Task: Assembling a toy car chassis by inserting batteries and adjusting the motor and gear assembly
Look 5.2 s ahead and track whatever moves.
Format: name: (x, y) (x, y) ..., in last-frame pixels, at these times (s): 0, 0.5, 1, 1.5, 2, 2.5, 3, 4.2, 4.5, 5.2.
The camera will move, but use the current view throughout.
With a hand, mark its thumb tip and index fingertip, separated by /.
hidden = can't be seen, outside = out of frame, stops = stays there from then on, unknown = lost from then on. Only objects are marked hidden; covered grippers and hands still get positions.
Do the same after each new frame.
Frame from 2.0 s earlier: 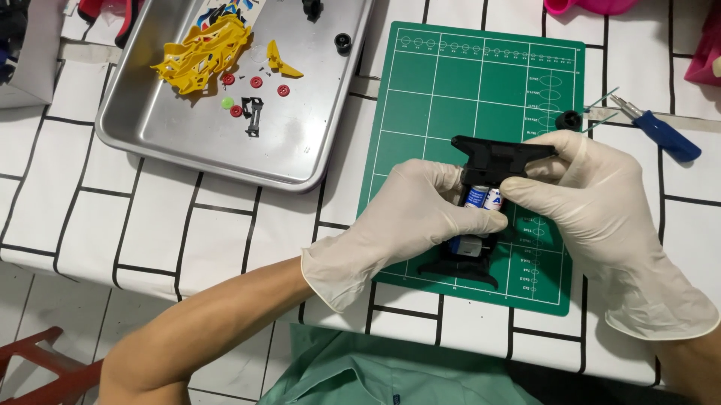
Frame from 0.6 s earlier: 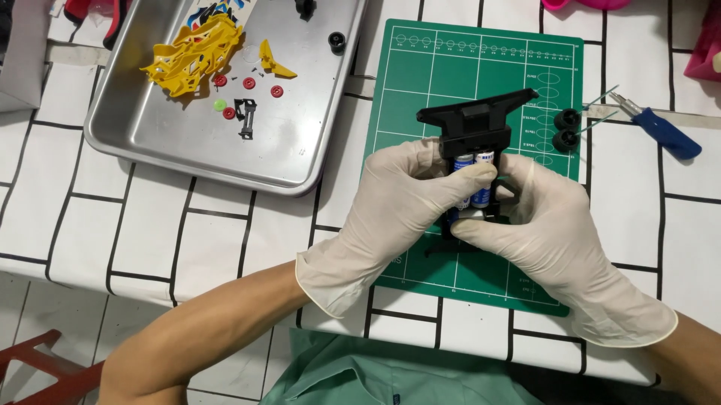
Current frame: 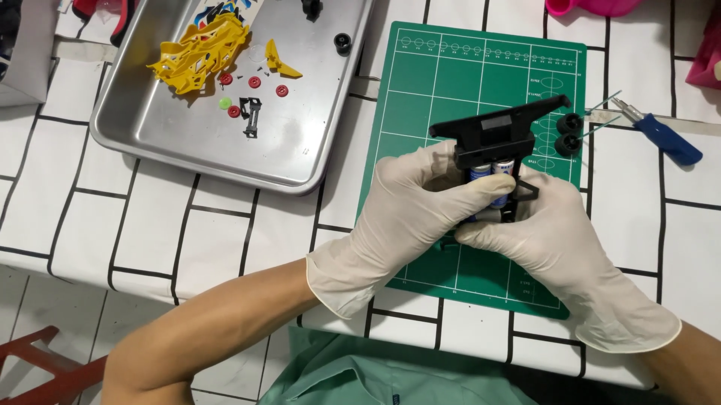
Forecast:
black toy car chassis: (492, 166) (487, 166) (493, 161) (510, 153) (518, 147) (521, 150) (521, 153) (510, 147) (501, 138) (495, 142)
blue and white AA battery: (501, 182) (496, 182) (500, 174) (518, 166) (524, 158) (525, 163) (522, 167) (520, 153) (511, 139) (504, 145)
blue and white AA battery: (480, 179) (474, 179) (479, 171) (495, 167) (503, 160) (504, 167) (501, 172) (498, 156) (489, 139) (484, 143)
small silver and blue motor: (473, 212) (479, 209) (486, 206) (499, 195) (503, 187) (503, 194) (498, 196) (503, 195) (490, 179) (486, 187)
left hand: (504, 193)/(497, 157) (500, 187)/(495, 157) (501, 182)/(498, 150) (484, 184)/(484, 156) (479, 186)/(485, 156) (473, 200)/(482, 172) (497, 219)/(474, 185) (501, 203)/(486, 172) (497, 193)/(487, 155) (495, 190)/(486, 148)
right hand: (454, 236)/(462, 183) (450, 232)/(458, 189) (450, 224)/(454, 179) (470, 210)/(485, 166) (479, 203)/(497, 154) (477, 210)/(492, 160) (478, 217)/(485, 177) (486, 219)/(485, 170) (499, 191)/(497, 152) (506, 171)/(500, 156)

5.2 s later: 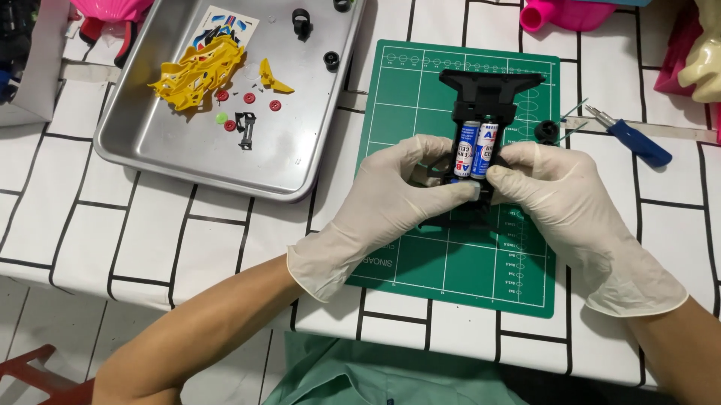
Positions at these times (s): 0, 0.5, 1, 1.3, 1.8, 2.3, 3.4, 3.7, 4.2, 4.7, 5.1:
black toy car chassis: (477, 147) (467, 160) (462, 164) (458, 171) (465, 183) (464, 181) (462, 181) (462, 182) (457, 181) (464, 183) (468, 187)
blue and white AA battery: (484, 150) (476, 155) (471, 162) (464, 173) (471, 187) (470, 183) (468, 181) (470, 179) (463, 179) (483, 176) (480, 181)
blue and white AA battery: (466, 149) (457, 154) (453, 161) (448, 173) (454, 185) (455, 184) (454, 183) (453, 180) (450, 181) (455, 178) (460, 184)
small silver and blue motor: (470, 189) (462, 201) (457, 208) (453, 215) (454, 227) (456, 224) (456, 222) (457, 220) (455, 218) (458, 216) (463, 221)
left hand: (475, 191)/(467, 153) (462, 177)/(464, 163) (462, 178)/(459, 171) (466, 177)/(452, 156) (472, 203)/(456, 167) (469, 185)/(466, 159) (466, 183)/(461, 156) (462, 183)/(457, 153) (463, 183)/(444, 168) (458, 188)/(460, 150) (454, 193)/(450, 143)
right hand: (489, 174)/(483, 161) (480, 186)/(473, 165) (477, 196)/(469, 172) (473, 204)/(465, 176) (458, 219)/(458, 184) (473, 203)/(464, 182) (464, 208)/(456, 177) (473, 198)/(458, 175) (463, 191)/(471, 151) (494, 165)/(506, 143) (484, 180)/(477, 151)

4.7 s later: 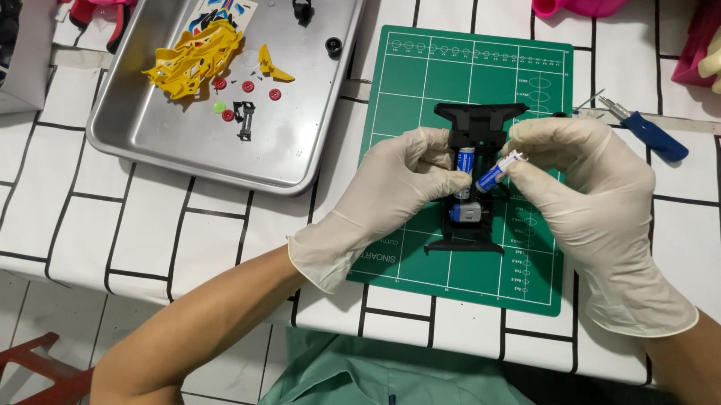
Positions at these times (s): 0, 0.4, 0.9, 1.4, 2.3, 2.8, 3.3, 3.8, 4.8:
black toy car chassis: (473, 177) (476, 180) (487, 194) (479, 186) (438, 163) (442, 149) stops
blue and white AA battery: (499, 171) (496, 176) (514, 180) (496, 197) (508, 165) (504, 138) (498, 105) stops
blue and white AA battery: (464, 172) (469, 178) (479, 191) (479, 187) (499, 153) (482, 104) stops
small silver and blue motor: (466, 211) (471, 216) (479, 229) (468, 221) (442, 187) (449, 184) hidden hidden hidden
left hand: (467, 182)/(470, 142) (463, 188)/(459, 135) (476, 199)/(475, 182) (462, 188)/(456, 134) (440, 165)/(429, 125) (449, 192)/(440, 179) (424, 159)/(416, 183) (446, 166)/(432, 188) (444, 179)/(417, 195)
right hand: (506, 158)/(519, 135) (495, 174)/(489, 143) (498, 190)/(483, 166) (490, 180)/(506, 175) (515, 155)/(508, 139) (490, 169)/(487, 158) (454, 211)/(456, 199) (471, 203)/(454, 200) (454, 208)/(453, 201)

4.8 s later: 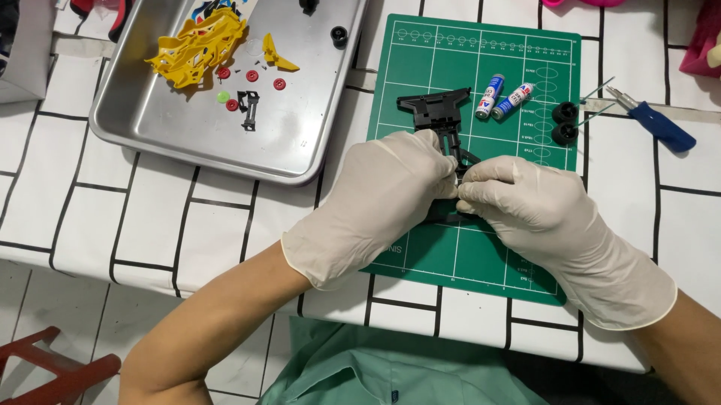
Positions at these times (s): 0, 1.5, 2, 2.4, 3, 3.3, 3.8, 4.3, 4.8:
small silver and blue motor: hidden (468, 150) (424, 126) (438, 141) (477, 189) (493, 178) (490, 186) (490, 186) (500, 198)
left hand: (451, 171)/(424, 187) (458, 155)/(469, 128) (427, 135)/(435, 103) (443, 154)/(448, 115) (478, 168)/(472, 175) (480, 194)/(495, 161) (476, 192)/(487, 168) (480, 197)/(491, 173) (473, 196)/(509, 173)
right hand: (460, 200)/(459, 193) (460, 203)/(463, 194) (494, 165)/(486, 160) (505, 155)/(501, 140) (462, 191)/(466, 160) (475, 193)/(496, 157) (475, 186)/(498, 158) (475, 190)/(496, 164) (506, 191)/(482, 190)

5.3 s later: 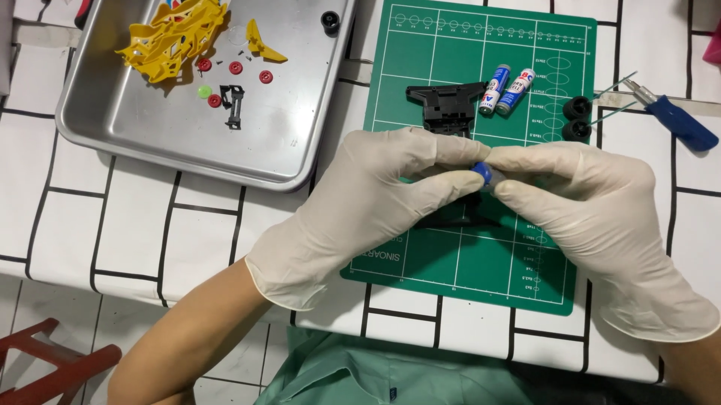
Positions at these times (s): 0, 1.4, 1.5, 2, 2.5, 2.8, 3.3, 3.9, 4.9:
small silver and blue motor: (487, 177) (444, 189) (442, 188) (443, 189) (444, 190) (451, 181) (450, 185) (449, 186) (443, 188)
left hand: (478, 193)/(488, 153) (451, 178)/(446, 172) (445, 180)/(443, 174) (446, 180)/(440, 174) (448, 181)/(442, 168) (454, 183)/(442, 163) (447, 177)/(440, 169) (448, 182)/(441, 172) (440, 180)/(428, 176)
right hand: (495, 189)/(499, 154) (449, 179)/(448, 172) (447, 178)/(447, 170) (444, 184)/(445, 179) (449, 184)/(445, 177) (472, 183)/(474, 151) (466, 178)/(458, 173) (458, 173)/(456, 171) (448, 183)/(445, 178)

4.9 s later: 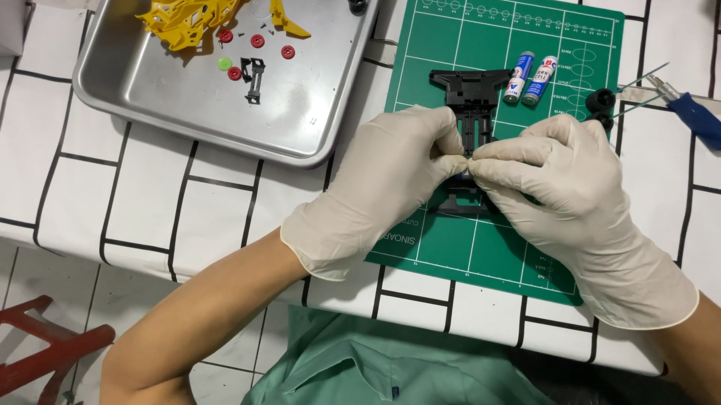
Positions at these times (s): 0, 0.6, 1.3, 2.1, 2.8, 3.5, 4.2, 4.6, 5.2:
black toy car chassis: (471, 141) (472, 139) (481, 121) (476, 130) (482, 137) (482, 143) (477, 143) (476, 144) (503, 146)
blue and white AA battery: (540, 80) (540, 80) (540, 80) (533, 95) (531, 134) (498, 138) (491, 133) (489, 135) (513, 147)
small silver and blue motor: (465, 174) (471, 170) (476, 157) (468, 164) (480, 172) (483, 179) (481, 175) (480, 175) (490, 185)
left hand: (462, 166)/(452, 161) (479, 166)/(455, 127) (484, 162)/(420, 22) (479, 171)/(453, 52) (491, 177)/(477, 92) (496, 185)/(472, 100) (491, 184)/(477, 108) (491, 185)/(477, 109) (496, 195)/(495, 111)
right hand: (470, 170)/(468, 164) (487, 173)/(476, 165) (475, 185)/(494, 144) (528, 125)/(522, 107) (556, 143)/(558, 124) (507, 168)/(499, 154) (505, 148)/(497, 150) (525, 147)/(492, 149) (530, 149)/(566, 111)

